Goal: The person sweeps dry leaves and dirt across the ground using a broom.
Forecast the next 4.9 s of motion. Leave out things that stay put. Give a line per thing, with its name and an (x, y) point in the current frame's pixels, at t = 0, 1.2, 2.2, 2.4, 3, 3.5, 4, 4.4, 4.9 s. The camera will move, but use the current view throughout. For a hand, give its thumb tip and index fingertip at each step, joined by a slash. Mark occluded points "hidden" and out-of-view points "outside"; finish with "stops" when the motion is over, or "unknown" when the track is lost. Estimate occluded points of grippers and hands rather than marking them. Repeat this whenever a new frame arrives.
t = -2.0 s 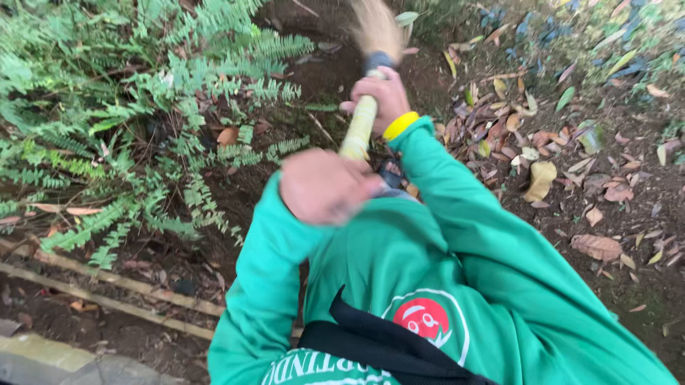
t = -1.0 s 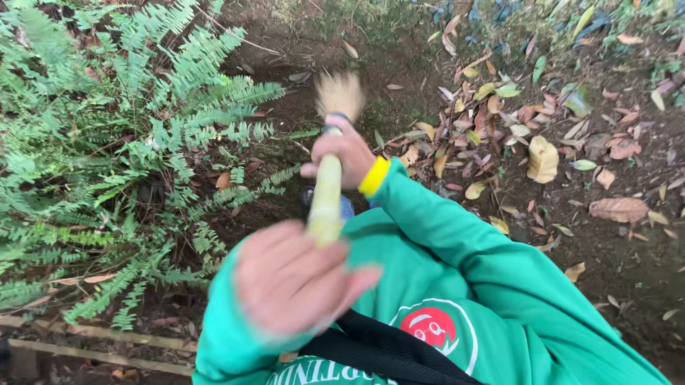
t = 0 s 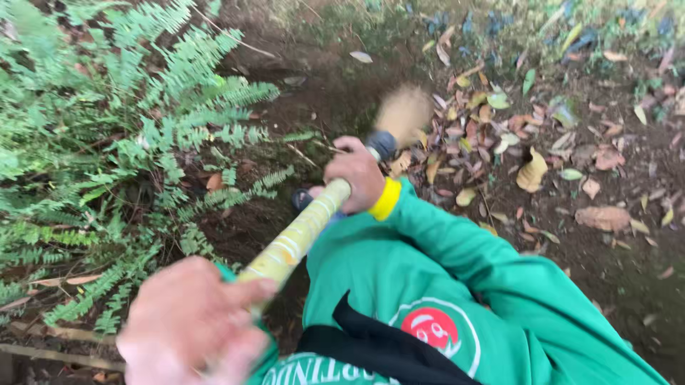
straw broom with bamboo handle: (342, 186) (401, 178) (478, 92) (425, 189) (335, 285) outside (517, 314) (559, 267) outside
left hand: (266, 321)/(246, 315) (327, 218)/(309, 229) (473, 161)/(462, 157) (362, 195)/(357, 195) (413, 365)/(398, 381) outside outside outside outside
right hand: (317, 195)/(336, 188) (375, 176)/(392, 176) (436, 92)/(455, 96) (404, 197)/(411, 185) (336, 279)/(338, 269) (390, 348)/(395, 342) (498, 288)/(498, 281) (541, 286)/(547, 275) outside/(525, 384)

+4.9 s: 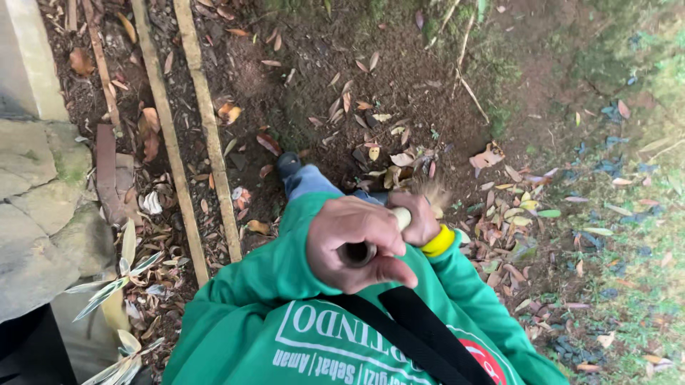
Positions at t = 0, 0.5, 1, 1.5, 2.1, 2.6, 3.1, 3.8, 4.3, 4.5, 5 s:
straw broom with bamboo handle: (401, 218) (232, 85) (173, 115) (223, 131) (263, 165) (273, 167) (338, 179) (384, 200) (378, 262) (393, 207) (427, 201)
left hand: (412, 285)/(398, 241) (263, 171)/(243, 164) outside (38, 62)/(43, 71) (150, 93)/(152, 99) (180, 172)/(180, 163) (328, 282)/(310, 263) (367, 308)/(351, 290) (313, 301)/(309, 300) (390, 322)/(377, 312) (388, 142)/(369, 136)
right hand: (385, 225)/(392, 216) (248, 118)/(255, 97) (228, 139)/(235, 124) (261, 144)/(262, 127) (284, 182)/(285, 176) (286, 171)/(292, 162) (325, 167)/(337, 169) (365, 181)/(372, 181) (346, 233)/(358, 236) (358, 186)/(372, 186) (392, 198)/(395, 194)

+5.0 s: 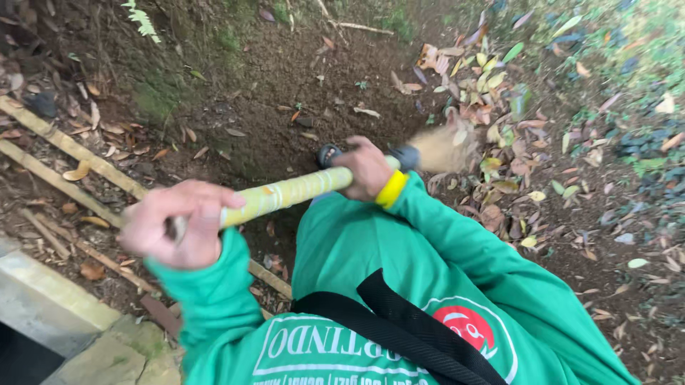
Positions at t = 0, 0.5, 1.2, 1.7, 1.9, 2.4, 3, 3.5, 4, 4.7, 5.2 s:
straw broom with bamboo handle: (342, 178) (410, 129) (561, 130) (637, 39) (605, 93) outside outside outside outside outside outside
left hand: (212, 199)/(204, 202) (385, 115)/(378, 118) (612, 128)/(607, 124) outside (664, 55)/(663, 56) outside outside outside outside outside outside
right hand: (340, 186)/(339, 181) (404, 141)/(404, 133) (503, 142)/(506, 131) (537, 61)/(555, 54) (531, 106)/(537, 101) (627, 10)/(640, 17) outside outside outside outside outside

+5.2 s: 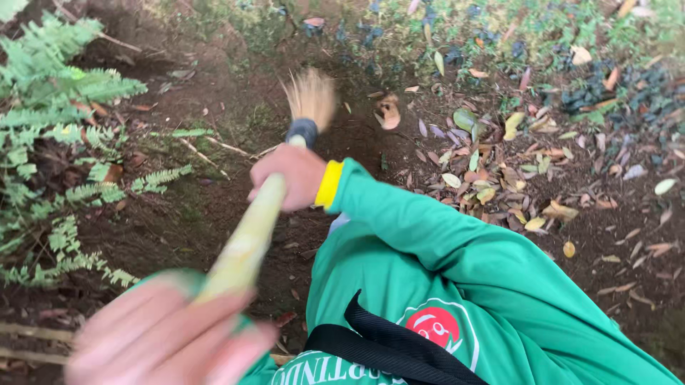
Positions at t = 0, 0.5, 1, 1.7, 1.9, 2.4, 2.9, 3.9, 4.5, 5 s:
straw broom with bamboo handle: (278, 180) (407, 161) (501, 152) (569, 158) (596, 78) (559, 135) (530, 177) (611, 165) outside outside
left hand: (214, 328)/(204, 313) (359, 217)/(341, 209) (523, 210)/(512, 206) outside/(628, 328) (642, 191)/(613, 197) (631, 289)/(595, 267) (585, 158)/(567, 169) (615, 180)/(617, 179) outside outside
right hand: (263, 201)/(275, 191) (371, 166)/(381, 159) (424, 147)/(437, 144) (472, 139)/(488, 140) (520, 69)/(530, 76) (477, 130)/(489, 130) (460, 189)/(463, 180) (550, 169)/(556, 161) (624, 140)/(630, 142) outside

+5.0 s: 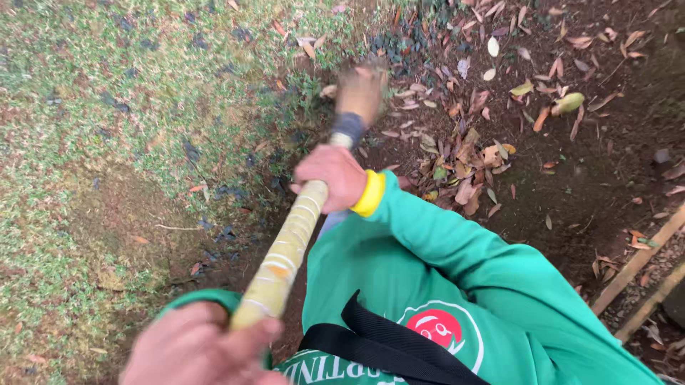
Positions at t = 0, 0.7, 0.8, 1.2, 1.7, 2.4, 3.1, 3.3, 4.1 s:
straw broom with bamboo handle: (316, 190) (296, 126) (326, 127) (366, 171) (349, 296) (415, 242) (425, 246) (429, 234) (433, 271)
left hand: (269, 327)/(241, 309) (286, 220)/(256, 215) (304, 186)/(271, 184) (330, 158)/(313, 145) (360, 311)/(358, 294) (342, 319)/(351, 302) (351, 318)/(359, 319) (337, 310)/(352, 290) (420, 285)/(431, 267)
right hand: (297, 195)/(309, 188) (280, 147)/(298, 141) (308, 140)/(322, 137) (357, 183)/(363, 176) (340, 278)/(352, 276) (399, 212)/(403, 222) (395, 218)/(401, 222) (385, 207)/(396, 209) (391, 241)/(400, 246)

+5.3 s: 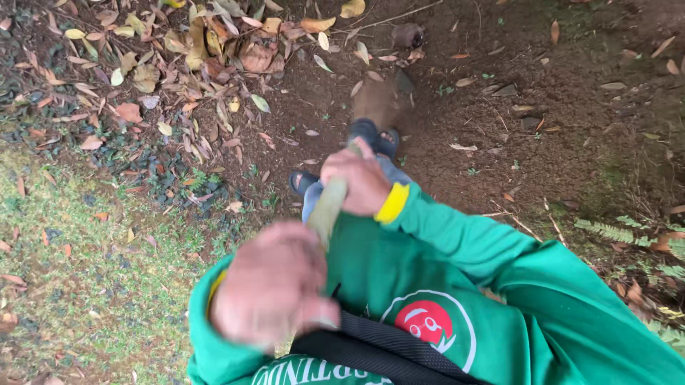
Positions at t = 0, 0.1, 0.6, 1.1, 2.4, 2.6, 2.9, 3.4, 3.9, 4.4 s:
straw broom with bamboo handle: (340, 182) (344, 157) (334, 132) (444, 130) outside outside outside outside outside outside
left hand: (336, 324)/(321, 313) (363, 252)/(342, 242) (388, 249)/(375, 240) (433, 219)/(419, 201) (614, 44)/(591, 14) outside outside outside outside outside
right hand: (326, 196)/(329, 188) (328, 167)/(333, 162) (321, 152)/(320, 145) (420, 142)/(426, 140) outside (518, 14)/outside outside outside outside outside

